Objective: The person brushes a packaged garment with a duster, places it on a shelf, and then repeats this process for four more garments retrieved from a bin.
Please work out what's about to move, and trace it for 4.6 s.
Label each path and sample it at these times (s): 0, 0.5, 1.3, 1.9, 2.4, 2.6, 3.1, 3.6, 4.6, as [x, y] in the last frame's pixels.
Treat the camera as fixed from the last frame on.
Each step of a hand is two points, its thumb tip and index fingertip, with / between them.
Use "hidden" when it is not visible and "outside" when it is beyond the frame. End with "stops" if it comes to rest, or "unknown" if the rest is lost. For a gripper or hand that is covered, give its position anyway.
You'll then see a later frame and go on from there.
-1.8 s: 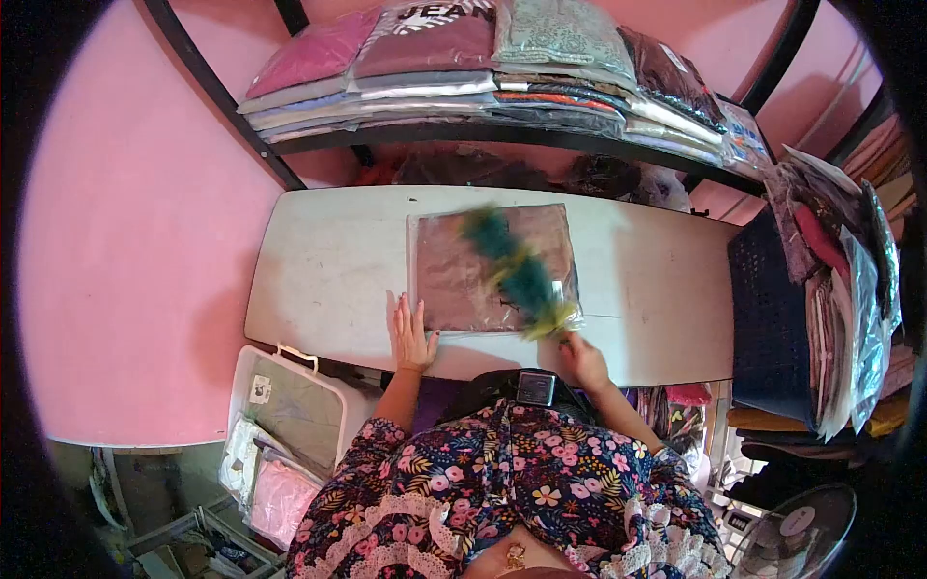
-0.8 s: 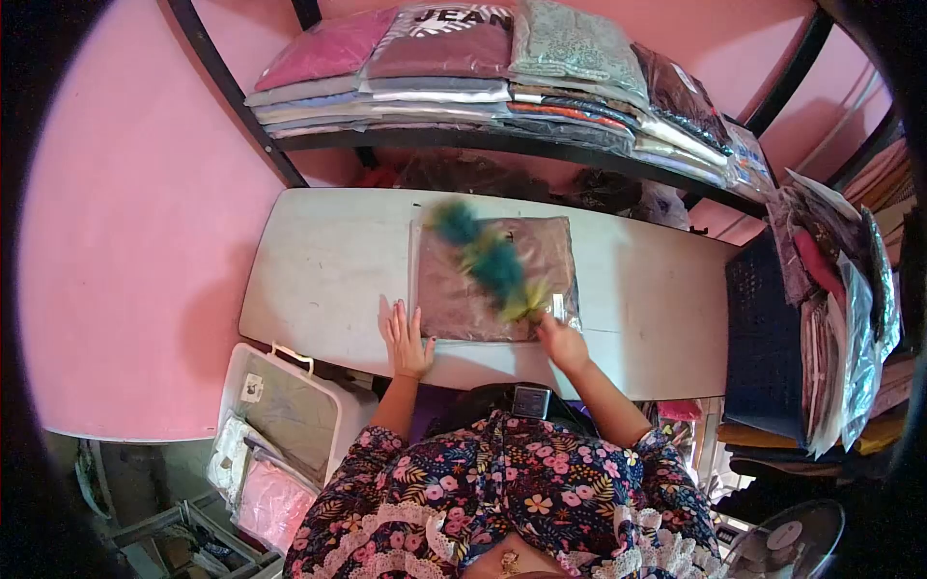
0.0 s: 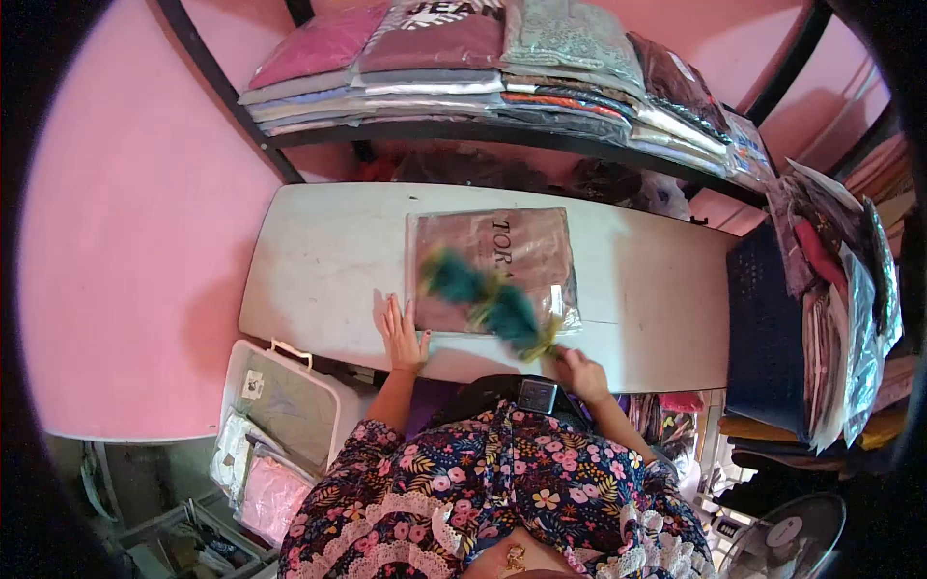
green and yellow feather duster: [497, 307] [463, 332] [479, 255] [565, 261] [577, 294] [517, 314] [669, 285] [674, 283] [496, 309]
brown garment in TORARY bag: [491, 271] [491, 271] [491, 271] [491, 271] [491, 271] [491, 271] [493, 273] [531, 240] [483, 271]
left hand: [429, 325]/[406, 299] [432, 330]/[412, 301] [438, 329]/[429, 303] [433, 330]/[424, 299] [431, 330]/[411, 297] [435, 336]/[424, 304] [492, 343]/[506, 331] [500, 266]/[526, 252] [398, 319]/[398, 317]
right hand: [559, 364]/[559, 346] [534, 372]/[531, 356] [531, 318]/[532, 300] [589, 335]/[595, 320] [603, 368]/[608, 353] [572, 383]/[572, 368] [659, 348]/[666, 339] [662, 349]/[670, 340] [574, 363]/[572, 346]

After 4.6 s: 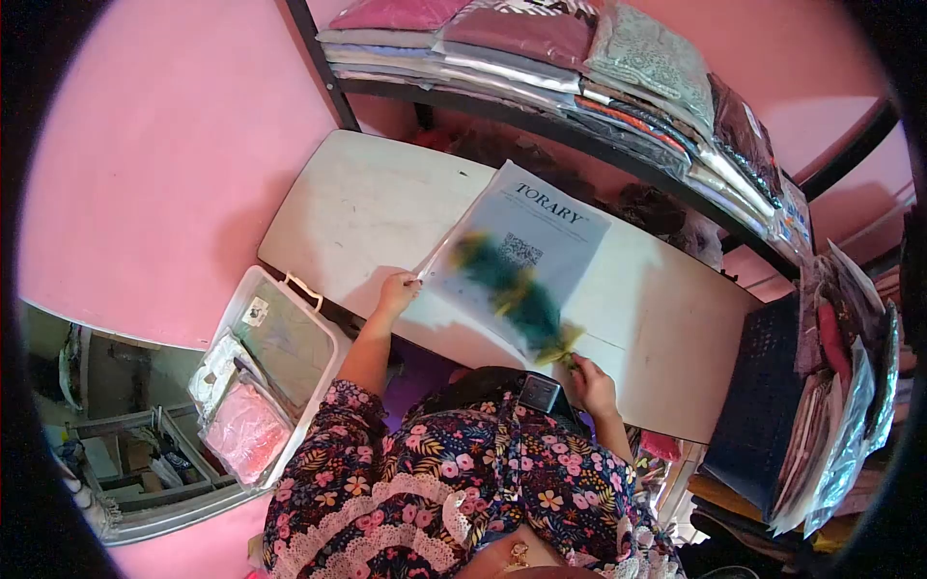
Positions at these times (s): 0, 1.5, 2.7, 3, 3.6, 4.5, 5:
green and yellow feather duster: [519, 298] [520, 241] [488, 299] [597, 293] [515, 272] [679, 310] [692, 306]
brown garment in TORARY bag: [516, 258] [498, 255] [498, 255] [498, 255] [498, 255] [498, 255] [500, 268]
left hand: [420, 282]/[419, 281] [385, 266]/[378, 245] [383, 266]/[377, 244] [382, 266]/[376, 244] [382, 266]/[375, 246] [387, 258]/[378, 242] [432, 302]/[422, 290]
right hand: [578, 371]/[580, 355] [547, 306]/[552, 289] [527, 372]/[529, 356] [563, 371]/[575, 359] [528, 359]/[534, 341] [650, 371]/[667, 364] [570, 317]/[575, 317]

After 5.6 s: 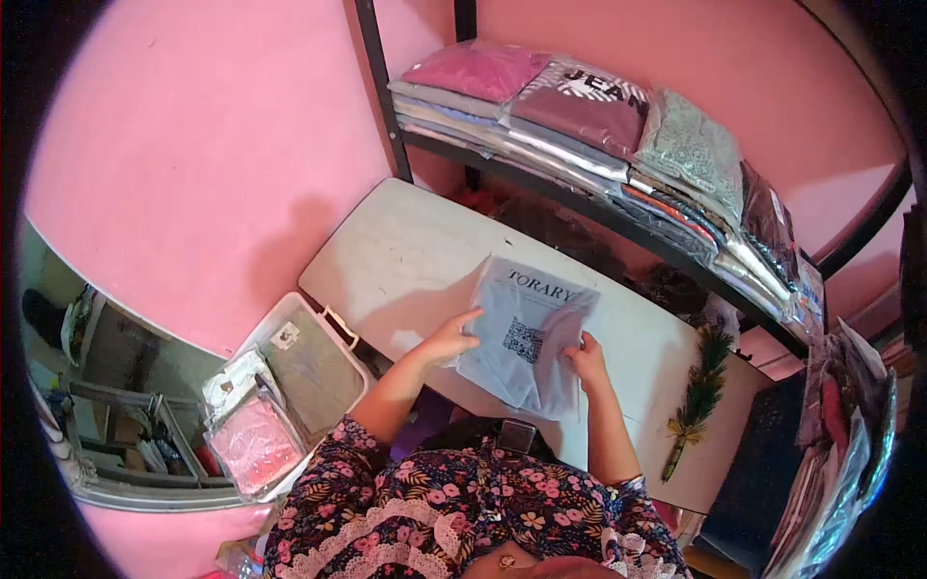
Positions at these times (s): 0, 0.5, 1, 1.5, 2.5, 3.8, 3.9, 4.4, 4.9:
brown garment in TORARY bag: [523, 334] [524, 205] [598, 76] [592, 99] stops
left hand: [473, 343]/[484, 308] [423, 243]/[440, 176] [535, 63]/[547, 36] [534, 84]/[536, 71] [528, 109]/[552, 95] [342, 439]/[334, 417] [327, 427]/[320, 407] [291, 349]/[283, 329] [286, 330]/[281, 320]
right hand: [565, 350]/[568, 332] [606, 215]/[602, 177] [657, 84]/[668, 70] [641, 116]/[650, 95] [644, 161]/[645, 138] [514, 375]/[514, 350] [513, 379]/[512, 354] [511, 392]/[520, 371] [540, 423]/[555, 407]

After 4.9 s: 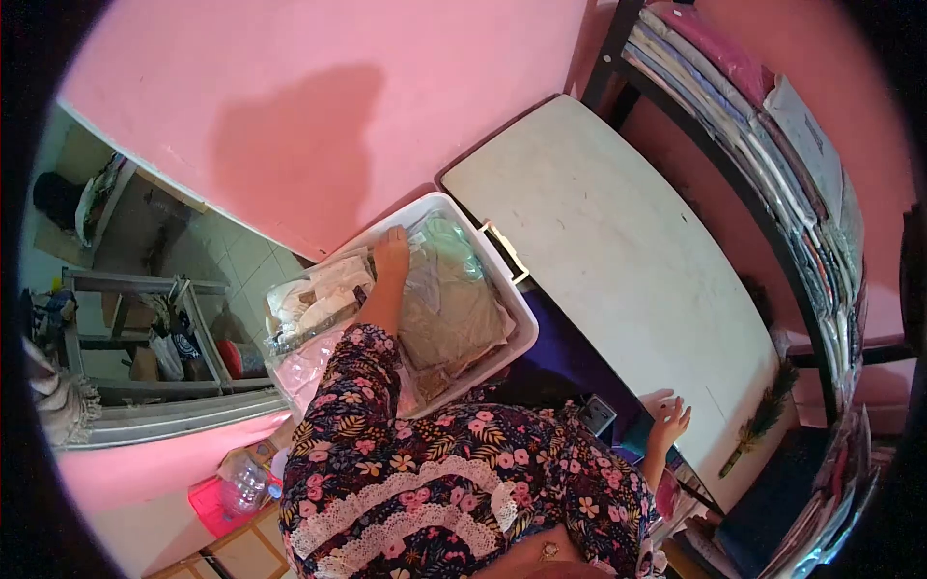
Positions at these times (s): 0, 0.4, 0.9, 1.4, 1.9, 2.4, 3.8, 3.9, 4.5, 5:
green and yellow feather duster: [765, 415] [765, 415] [765, 415] [765, 415] [738, 388] [659, 287] [621, 226] [611, 245] [676, 290] [618, 314]
light green garment in clear bag: [448, 294] [447, 297] [473, 257] [714, 290] [676, 288] [685, 278] [734, 297] stops
left hand: [404, 244]/[399, 232] [411, 251]/[404, 233] [405, 218]/[396, 197] [543, 131]/[534, 114] [582, 216]/[574, 202] [561, 226]/[560, 225] [589, 278]/[609, 238] [591, 278]/[611, 239] [584, 276]/[606, 239] [579, 290]/[596, 252]
right hand: [663, 408]/[679, 397] [668, 399]/[684, 387] [697, 411]/[714, 406] [698, 458]/[715, 467] [696, 441]/[708, 441] [660, 396]/[674, 386] [671, 329]/[682, 317] [669, 340]/[680, 325] [677, 395]/[688, 386] [648, 419]/[658, 408]

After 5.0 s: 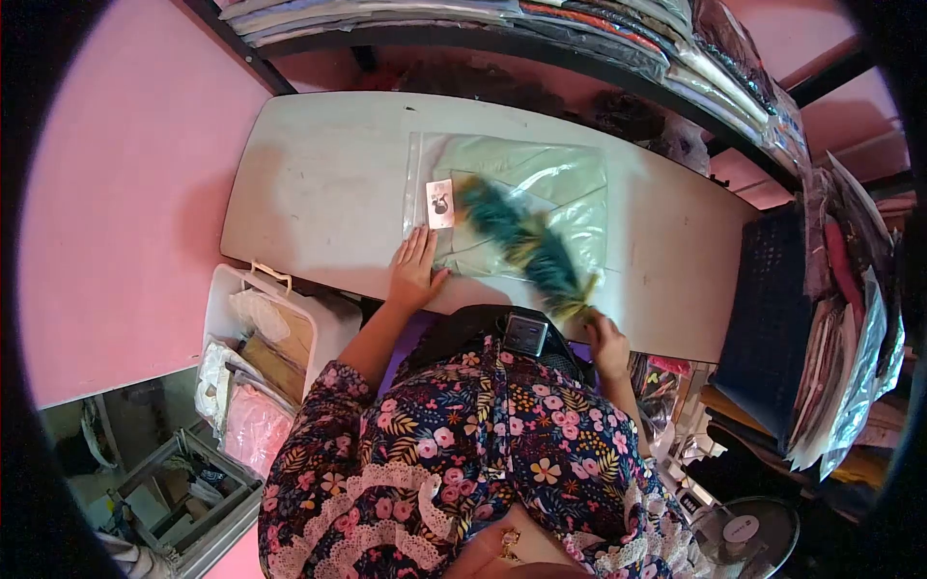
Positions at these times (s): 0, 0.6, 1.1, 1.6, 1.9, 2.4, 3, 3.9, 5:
green and yellow feather duster: [530, 248] [578, 194] [462, 192] [603, 187] [584, 195] [454, 243] [534, 207] [564, 169] [501, 251]
left hand: [445, 270]/[433, 232] [426, 237]/[420, 205] [423, 240]/[415, 208] [424, 240]/[414, 207] [402, 230]/[399, 202] [335, 229]/[319, 206] [441, 251]/[422, 213] unknown
right hand: [592, 327]/[594, 312] [595, 282]/[601, 268] [534, 255]/[536, 239] [609, 272]/[615, 258] [601, 283]/[608, 268] [547, 286]/[545, 267] [582, 295]/[586, 278] [584, 253]/[592, 242] [576, 318]/[577, 302]

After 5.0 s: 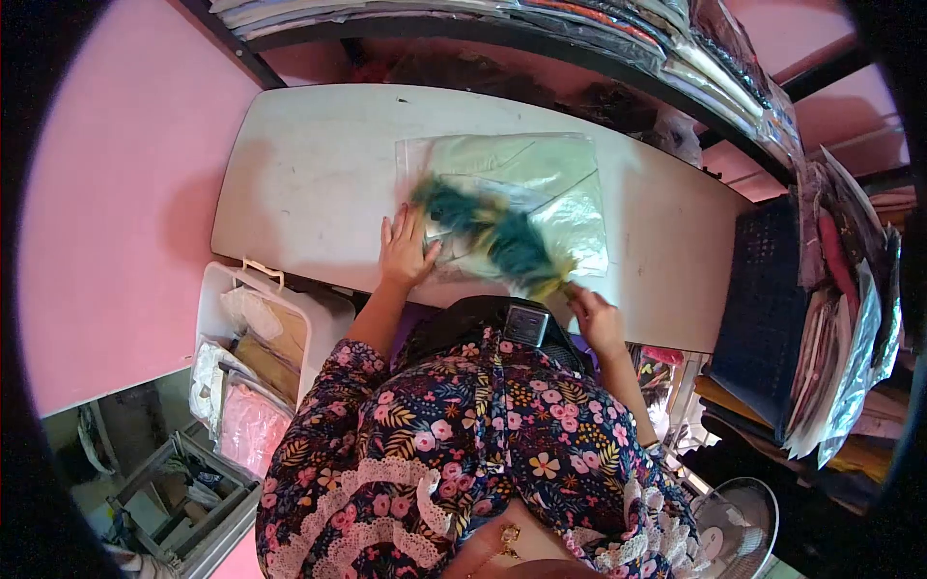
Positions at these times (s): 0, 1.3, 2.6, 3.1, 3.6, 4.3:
green and yellow feather duster: [501, 237] [588, 174] [644, 209] [647, 206] [647, 206] [588, 183]
light green garment in clear bag: [507, 204] [507, 204] [503, 207] [491, 205] [513, 158] [471, 189]
right hand: [575, 304]/[576, 288] [606, 254]/[611, 243] [654, 278]/[666, 267] [576, 172]/[584, 166] [650, 200]/[653, 182] [591, 275]/[599, 257]

